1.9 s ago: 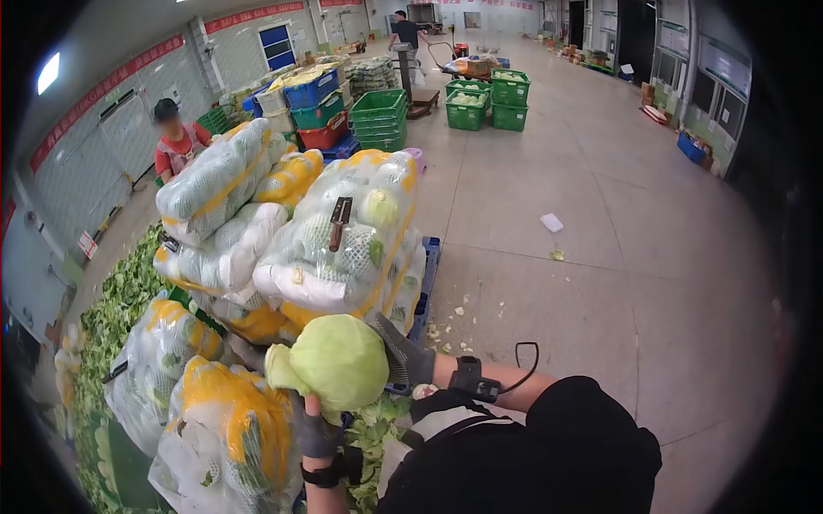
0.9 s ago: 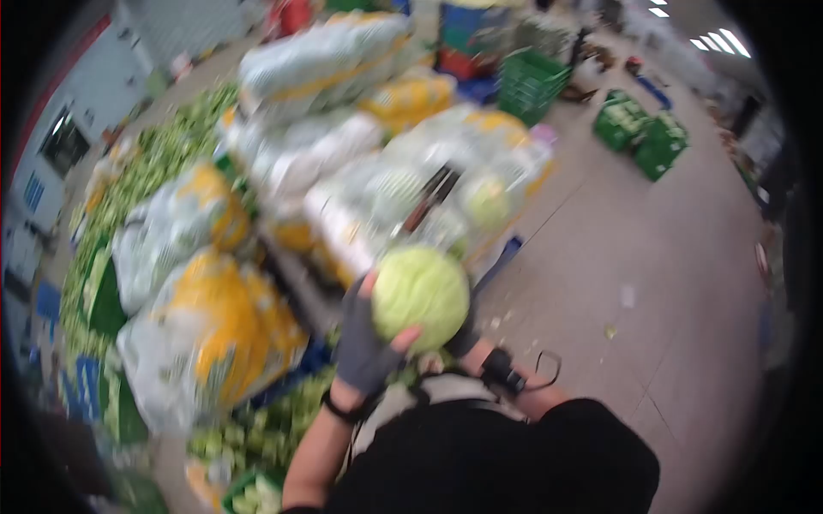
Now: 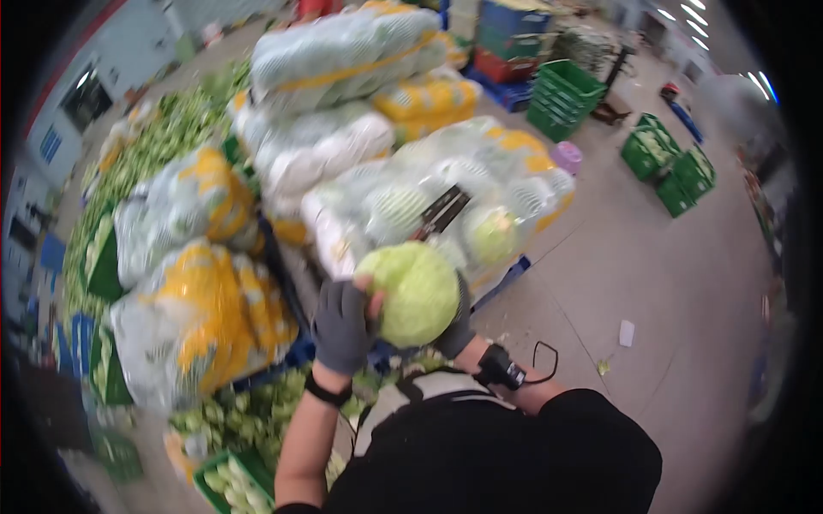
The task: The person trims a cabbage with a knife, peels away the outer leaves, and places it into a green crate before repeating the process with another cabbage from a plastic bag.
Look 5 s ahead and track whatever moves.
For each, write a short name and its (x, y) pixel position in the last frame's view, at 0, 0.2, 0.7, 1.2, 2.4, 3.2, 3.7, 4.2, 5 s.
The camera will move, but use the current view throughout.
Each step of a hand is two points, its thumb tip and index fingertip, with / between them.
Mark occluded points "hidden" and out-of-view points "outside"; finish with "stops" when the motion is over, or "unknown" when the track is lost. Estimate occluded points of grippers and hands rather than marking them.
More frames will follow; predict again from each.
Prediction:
pale green cabbage: (409, 293) (410, 300) (436, 312) (385, 347) (416, 274) (415, 281) (414, 281) (409, 279) (395, 306)
wooden-handled knife: (440, 213) (440, 213) (440, 213) (440, 213) (465, 241) (443, 260) (437, 255) (463, 273) (456, 219)
left hand: (373, 293)/(363, 282) (346, 295)/(320, 274) (313, 327)/(328, 331) (358, 327)/(360, 295) (436, 289)/(402, 227) (443, 298)/(407, 249) (440, 306)/(401, 262) (422, 315)/(386, 258) (364, 328)/(355, 293)
right hand: (449, 276)/(415, 268) (448, 273)/(407, 267) (446, 280)/(409, 280) (417, 248)/(410, 261) (476, 282)/(477, 269) (467, 301)/(470, 292) (460, 301)/(460, 298) (459, 319)/(465, 310) (446, 274)/(453, 275)

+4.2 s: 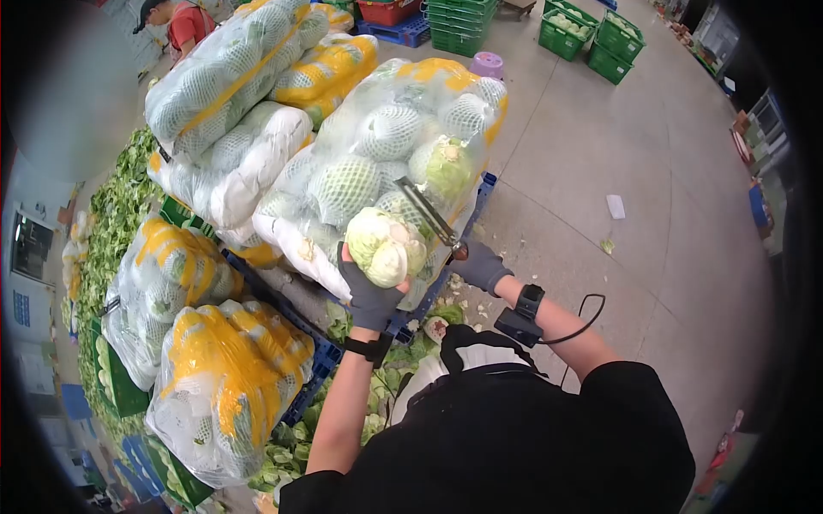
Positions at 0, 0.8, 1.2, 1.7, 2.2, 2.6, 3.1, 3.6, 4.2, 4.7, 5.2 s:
pale green cabbage: (385, 245) (383, 277) (343, 408) (405, 506) outside stops
wooden-handled knife: (431, 217) (385, 180) (315, 294) (257, 452) (242, 498) (198, 456) (268, 252) hidden hidden hidden hidden
plastic cabbage bag with yellow tape: (229, 388) (229, 388) (229, 388) (229, 388) (229, 388) (229, 388) (229, 388) (231, 398) (229, 390) (216, 401) (216, 410)
left hand: (409, 278)/(349, 240) (360, 316)/(338, 286) (332, 456)/(316, 447) outside (329, 512)/(334, 506) (299, 508)/(304, 502) (180, 433)/(157, 433) (205, 441)/(197, 431) (194, 403)/(192, 395) (210, 406)/(199, 412) (192, 451)/(180, 451)
right hand: (447, 264)/(450, 252) (414, 227)/(421, 225) (360, 300)/(361, 294) (297, 440)/(298, 434) (276, 488)/(275, 482) (241, 454)/(240, 445) (306, 272)/(321, 261) (417, 156)/(434, 138) (404, 137)/(411, 127) (177, 409)/(169, 411) (204, 419)/(204, 417)

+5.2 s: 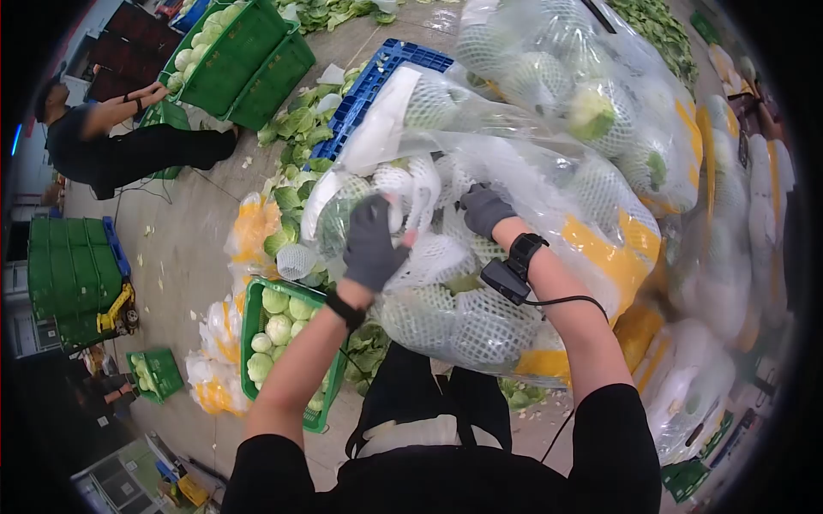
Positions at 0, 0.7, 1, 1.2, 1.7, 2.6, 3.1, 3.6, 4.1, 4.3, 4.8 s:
leafy green cabbage: hidden (434, 140) (442, 165) (442, 199) (525, 247) (324, 288) (303, 382) (444, 368) (415, 375) (305, 409) (348, 455)
plastic cabbage bag with yellow tape: (482, 238) (495, 222) stops
white foam net sleeve: hidden (433, 140) (442, 165) (443, 198) (534, 255) (495, 271) stops
dark green cabbage leaf: hidden hidden hidden hidden hidden hidden hidden (360, 382) (247, 326) (172, 349) hidden
left hand: (413, 235)/(397, 198) (403, 129)/(405, 127) (428, 180)/(410, 154) (431, 214)/(419, 177) (496, 272)/(497, 242) (254, 296)/(308, 259) (234, 403)/(262, 293) (369, 399)/(332, 348) (278, 340)/(317, 328) (231, 400)/(286, 364) (311, 447)/(313, 413)
right hand: (460, 214)/(459, 208) (461, 124)/(461, 118) (478, 152)/(475, 142) (490, 209)/(495, 179) (510, 294)/(523, 275) (515, 250)/(527, 209) (452, 287)/(443, 228) (513, 382)/(468, 334) (453, 386)/(438, 346) (337, 425)/(335, 362) (363, 491)/(386, 433)

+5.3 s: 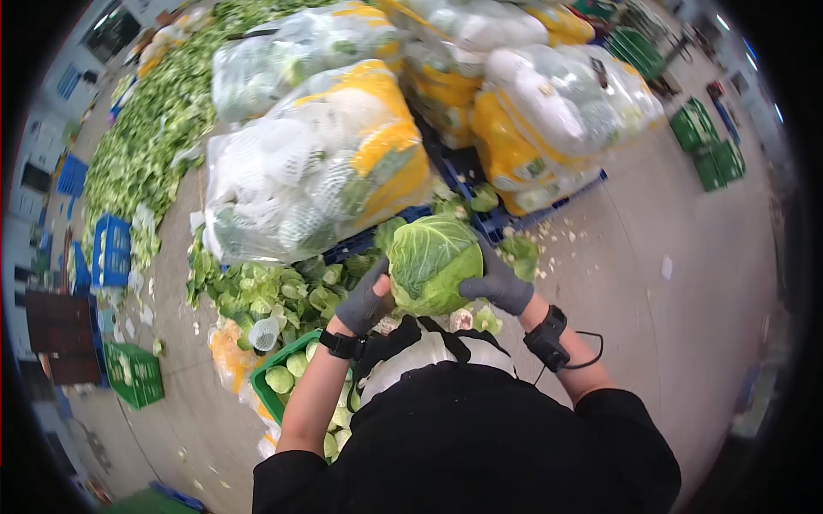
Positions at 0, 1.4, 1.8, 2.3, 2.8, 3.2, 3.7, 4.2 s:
leafy green cabbage: (435, 265) (575, 227) (563, 237) (540, 249) (557, 214) (545, 210) (553, 226) (536, 219)
left hand: (384, 267)/(411, 246) (574, 250)/(585, 231) (567, 257)/(570, 243) (421, 224)/(413, 228) (576, 255)/(532, 164) (561, 264)/(577, 240) (570, 253)/(566, 251) (550, 299)/(554, 284)
right hand: (463, 288)/(450, 228) (582, 262)/(576, 206) (580, 259)/(558, 219) (583, 248)/(541, 229) (598, 206)/(556, 189) (585, 200)/(555, 185) (573, 212)/(540, 198) (577, 211)/(542, 197)

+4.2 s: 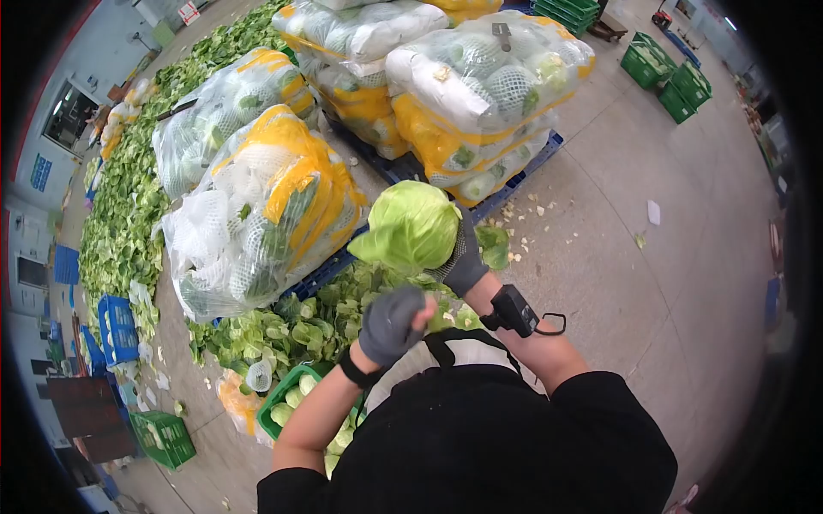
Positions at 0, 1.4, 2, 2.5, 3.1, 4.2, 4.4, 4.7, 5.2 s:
leafy green cabbage: (414, 226) (426, 212) (432, 202) (452, 198) (408, 226) (427, 257) (425, 257) (440, 229) (449, 237)
left hand: (426, 312)/(423, 297) (425, 245)/(408, 196) (402, 245)/(393, 221) (401, 292)/(383, 252) (408, 268)/(366, 223) (398, 277)/(398, 249) (410, 273)/(412, 259) (390, 325)/(389, 312) (359, 282)/(372, 277)
right hand: (460, 202)/(417, 200) (468, 198)/(436, 187) (481, 185)/(437, 180) (440, 223)/(429, 189) (463, 212)/(421, 201) (453, 213)/(416, 218) (451, 215)/(413, 219) (476, 194)/(430, 196) (461, 212)/(424, 206)

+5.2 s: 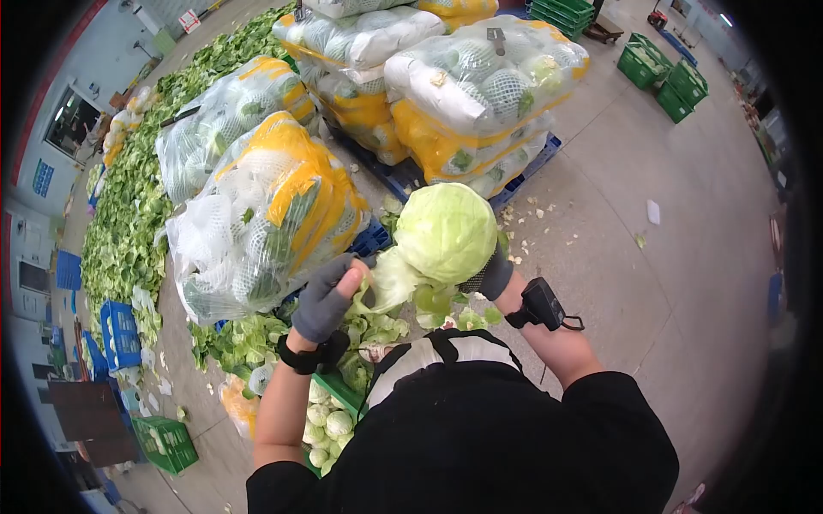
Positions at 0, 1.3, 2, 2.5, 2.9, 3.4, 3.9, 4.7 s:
wooden-handled knife: (496, 40) (496, 40) (496, 40) (496, 40) (496, 40) (488, 65) (478, 66) (464, 62)
leafy green cabbage: (446, 233) (431, 240) (341, 236) (422, 152) (465, 68) (468, 67) (469, 71) (466, 88)
left hand: (358, 274)/(371, 271) (398, 292)/(368, 203) (343, 263)/(330, 214) (420, 152)/(408, 141) (475, 74)/(448, 62) (478, 74)/(449, 59) (483, 83)/(448, 63) (477, 102)/(446, 78)
right hand: (457, 209)/(421, 203) (401, 274)/(399, 230) (353, 250)/(368, 206) (463, 148)/(455, 140) (500, 39)/(515, 43) (505, 85)/(510, 84) (502, 94)/(502, 89) (485, 91)/(485, 87)

